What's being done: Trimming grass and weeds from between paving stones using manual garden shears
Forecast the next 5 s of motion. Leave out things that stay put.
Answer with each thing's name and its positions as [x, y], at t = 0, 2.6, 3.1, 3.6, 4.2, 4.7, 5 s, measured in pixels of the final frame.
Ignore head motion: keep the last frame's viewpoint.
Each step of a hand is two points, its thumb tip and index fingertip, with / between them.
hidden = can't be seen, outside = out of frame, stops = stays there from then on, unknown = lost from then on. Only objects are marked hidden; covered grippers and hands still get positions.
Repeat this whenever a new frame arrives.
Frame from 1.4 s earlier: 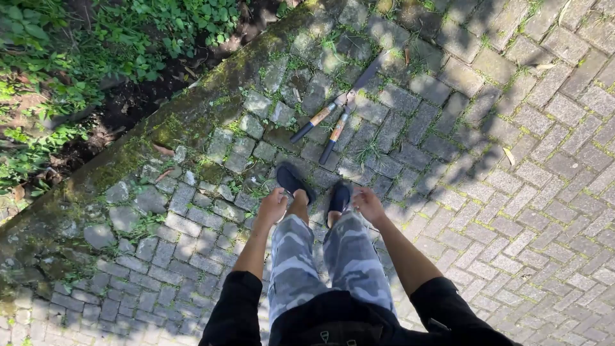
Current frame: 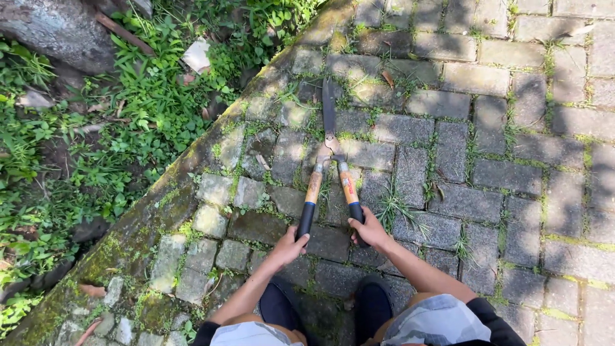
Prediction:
garden shears with wooden handles and black grips: [331, 147] [347, 161] [347, 161] [347, 161] [339, 158] [340, 117] [337, 97]

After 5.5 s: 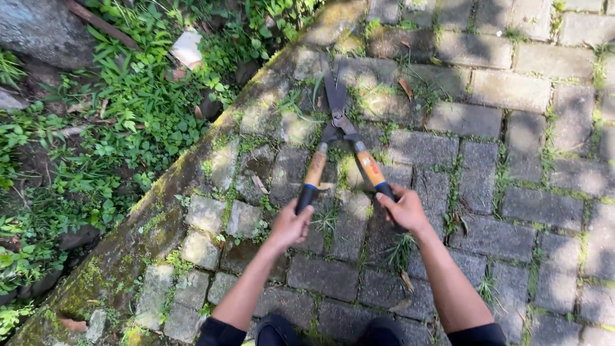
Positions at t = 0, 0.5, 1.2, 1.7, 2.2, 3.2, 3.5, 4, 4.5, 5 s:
garden shears with wooden handles and black grips: [339, 123] [335, 116] [353, 168] [363, 180] [362, 188] [350, 279] [323, 259] [253, 230] [271, 279] [311, 327]
left hand: [310, 207]/[309, 209] [323, 202]/[320, 202] [318, 265]/[312, 246] [341, 282]/[329, 255] [349, 295]/[335, 265] outside outside outside outside outside
right hand: [380, 196]/[383, 193] [354, 196]/[366, 182] [376, 273]/[387, 244] [368, 282]/[388, 249] [379, 287]/[393, 251] outside/[434, 334] outside/[393, 312] [354, 299]/[345, 270] outside/[340, 342] outside

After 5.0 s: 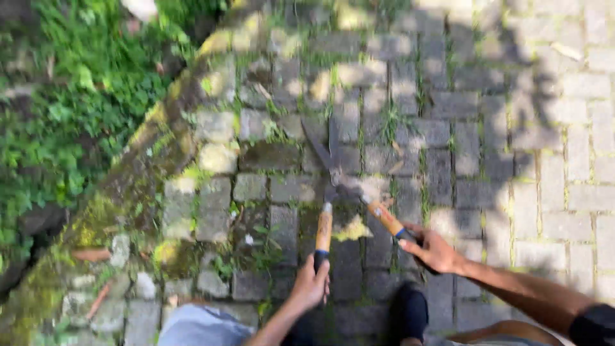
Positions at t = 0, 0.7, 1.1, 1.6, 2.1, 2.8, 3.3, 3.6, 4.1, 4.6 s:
garden shears with wooden handles and black grips: [336, 178] [350, 174] [351, 183] [350, 184] [355, 182] [355, 180] [356, 176] [357, 177] [356, 174] [383, 154]
left hand: [325, 263]/[326, 264] [361, 248]/[360, 249] [354, 261]/[351, 258] [347, 260]/[340, 258] [356, 259]/[349, 255] [360, 257]/[353, 253] [369, 255]/[358, 252] [367, 255]/[358, 252] [356, 250]/[349, 246] [437, 219]/[426, 212]
right hand: [399, 244]/[400, 228] [395, 240]/[393, 227] [392, 249]/[389, 239] [393, 248]/[388, 240] [401, 246]/[395, 236] [400, 246]/[395, 234] [402, 242]/[399, 230] [398, 243]/[394, 247] [413, 225]/[407, 214] [460, 179]/[454, 165]

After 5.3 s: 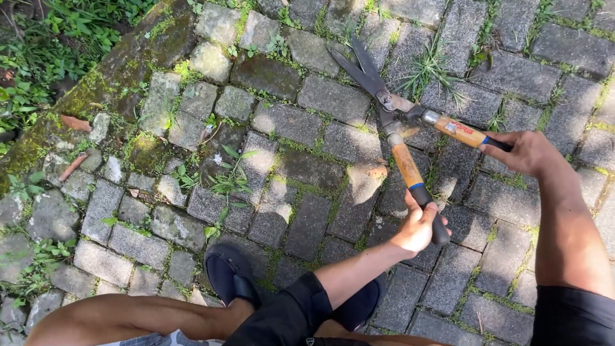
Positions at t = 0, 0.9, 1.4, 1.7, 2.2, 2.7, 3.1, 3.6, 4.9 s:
garden shears with wooden handles and black grips: [386, 101] [361, 120] [368, 105] [364, 105] [346, 113] [329, 111] [338, 118] [338, 111] [331, 91]
left hand: [435, 204]/[420, 190] [348, 224]/[341, 206] [380, 206]/[369, 192] [375, 205]/[362, 192] [318, 210]/[318, 198] [287, 195]/[284, 189] [303, 202]/[303, 197] [310, 199]/[305, 195] [221, 125]/[249, 136]
right hand: [484, 151]/[485, 137] [429, 192]/[432, 182] [455, 162]/[455, 153] [435, 172]/[438, 162] [385, 210]/[387, 195] [346, 209]/[348, 201] [353, 216]/[354, 206] [362, 211]/[361, 209] [350, 162]/[342, 181]

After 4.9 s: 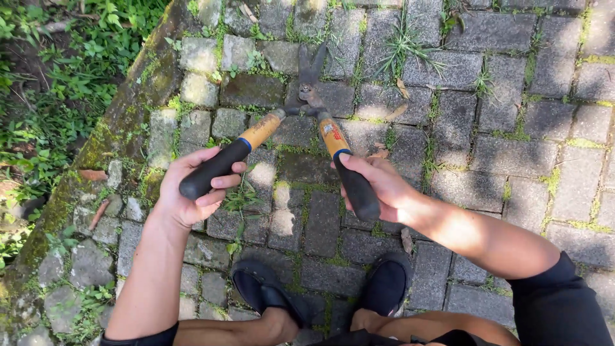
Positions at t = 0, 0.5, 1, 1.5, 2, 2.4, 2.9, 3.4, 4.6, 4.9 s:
garden shears with wooden handles and black grips: [308, 95] [295, 69] [294, 28] outside outside outside outside outside outside outside
left hand: [216, 150]/[243, 154] [233, 132]/[252, 146] [240, 122]/[252, 139] [234, 77]/[246, 84] [238, 60]/[253, 71] [195, 33]/[216, 46] [216, 57]/[244, 71] [214, 51]/[235, 58] [218, 52]/[238, 62] [227, 71]/[251, 83]
right hand: [341, 157]/[339, 176] [356, 142]/[355, 168] [367, 113]/[364, 132] [373, 39]/[367, 73] [361, 13]/[356, 53] [355, 6]/[353, 48] [363, 32]/[358, 60] [355, 1]/[357, 39] outside/[375, 31] outside/[365, 33]

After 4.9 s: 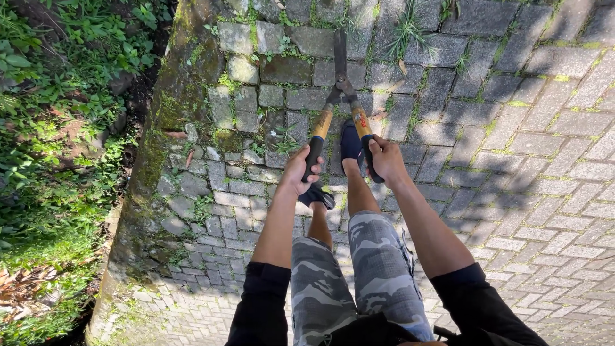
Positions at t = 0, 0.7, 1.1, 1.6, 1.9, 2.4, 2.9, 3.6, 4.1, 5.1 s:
garden shears with wooden handles and black grips: [342, 84] [338, 91] [338, 93] [337, 89] [337, 90] [340, 96] [372, 134] [401, 134] [425, 106] [417, 106]
left hand: [308, 148]/[316, 144] [313, 156]/[317, 147] [310, 156]/[315, 148] [302, 150]/[307, 143] [310, 154]/[314, 146] [322, 166]/[318, 157] [342, 202]/[334, 184] [382, 198]/[370, 190] [426, 177]/[417, 172] [418, 160]/[416, 160]
right hand: [372, 142]/[372, 139] [369, 153]/[368, 147] [367, 156]/[364, 145] [373, 149]/[369, 139] [374, 153]/[369, 141] [376, 160]/[371, 148] [383, 203]/[388, 196] [422, 196]/[426, 185] [464, 162]/[469, 148] [451, 155]/[452, 143]

